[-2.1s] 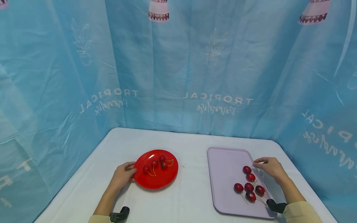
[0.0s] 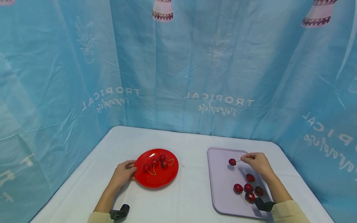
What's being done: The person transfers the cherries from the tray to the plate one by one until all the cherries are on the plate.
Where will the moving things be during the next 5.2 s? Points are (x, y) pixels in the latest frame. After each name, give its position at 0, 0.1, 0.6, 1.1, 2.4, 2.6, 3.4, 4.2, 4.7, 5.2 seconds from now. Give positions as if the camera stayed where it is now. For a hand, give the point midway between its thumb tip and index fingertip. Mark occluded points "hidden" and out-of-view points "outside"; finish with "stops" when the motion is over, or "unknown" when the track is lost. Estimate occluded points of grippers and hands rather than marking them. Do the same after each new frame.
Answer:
red cherry with stem: (232, 162) (231, 162) (226, 161) (220, 160) (207, 161) (205, 162) (193, 164) (179, 167) (173, 169) (169, 171)
right hand: (242, 159) (241, 159) (237, 158) (230, 156) (217, 157) (215, 157) (203, 159) (189, 161) (181, 162) (179, 165)

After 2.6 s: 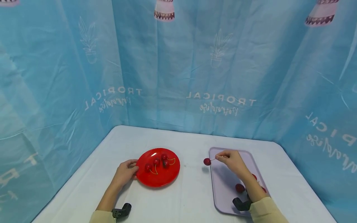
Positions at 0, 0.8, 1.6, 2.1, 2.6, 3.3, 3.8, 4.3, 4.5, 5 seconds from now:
red cherry with stem: (207, 162) (194, 163) (181, 166) (175, 168) (171, 170) stops
right hand: (217, 157) (204, 159) (190, 161) (183, 162) (180, 165) (183, 160) (189, 160) (194, 161) (196, 161) (201, 162)

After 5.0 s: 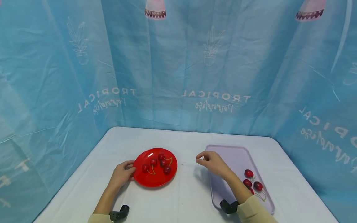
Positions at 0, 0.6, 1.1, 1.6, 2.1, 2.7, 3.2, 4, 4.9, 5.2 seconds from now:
right hand: (197, 160) (207, 160) (215, 162) (219, 162) (223, 164) (227, 164) (230, 162) (232, 165) (241, 165) (245, 166)

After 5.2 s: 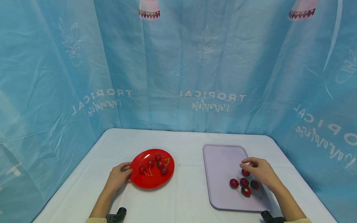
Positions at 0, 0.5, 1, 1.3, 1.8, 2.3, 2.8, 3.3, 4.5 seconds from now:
red cherry with stem: (244, 182) (244, 182) (244, 182) (244, 181) (240, 177) (239, 175) (234, 174) (227, 177) (207, 173)
red cherry with stem: (245, 172) (245, 172) (245, 172) (245, 172) (245, 171) (245, 175) (239, 181) (235, 175) (235, 175)
right hand: (242, 164) (249, 170) (254, 175) (252, 177) (251, 174) (250, 170) (245, 171) (238, 171) (217, 168)

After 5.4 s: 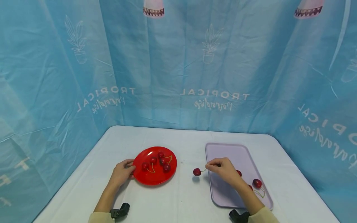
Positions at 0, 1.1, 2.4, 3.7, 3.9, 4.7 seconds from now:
red cherry with stem: (197, 172) (183, 170) (159, 167) stops
right hand: (207, 167) (193, 165) (169, 160) (169, 163) (172, 164) (187, 165)

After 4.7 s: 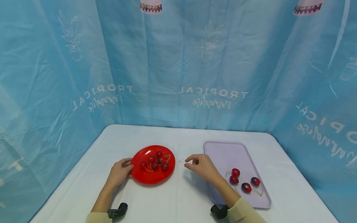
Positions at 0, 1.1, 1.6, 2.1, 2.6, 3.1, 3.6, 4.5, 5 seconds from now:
right hand: (186, 164) (204, 161) (211, 160) (220, 164) (224, 170) (226, 174) (227, 174) (236, 172) (245, 173)

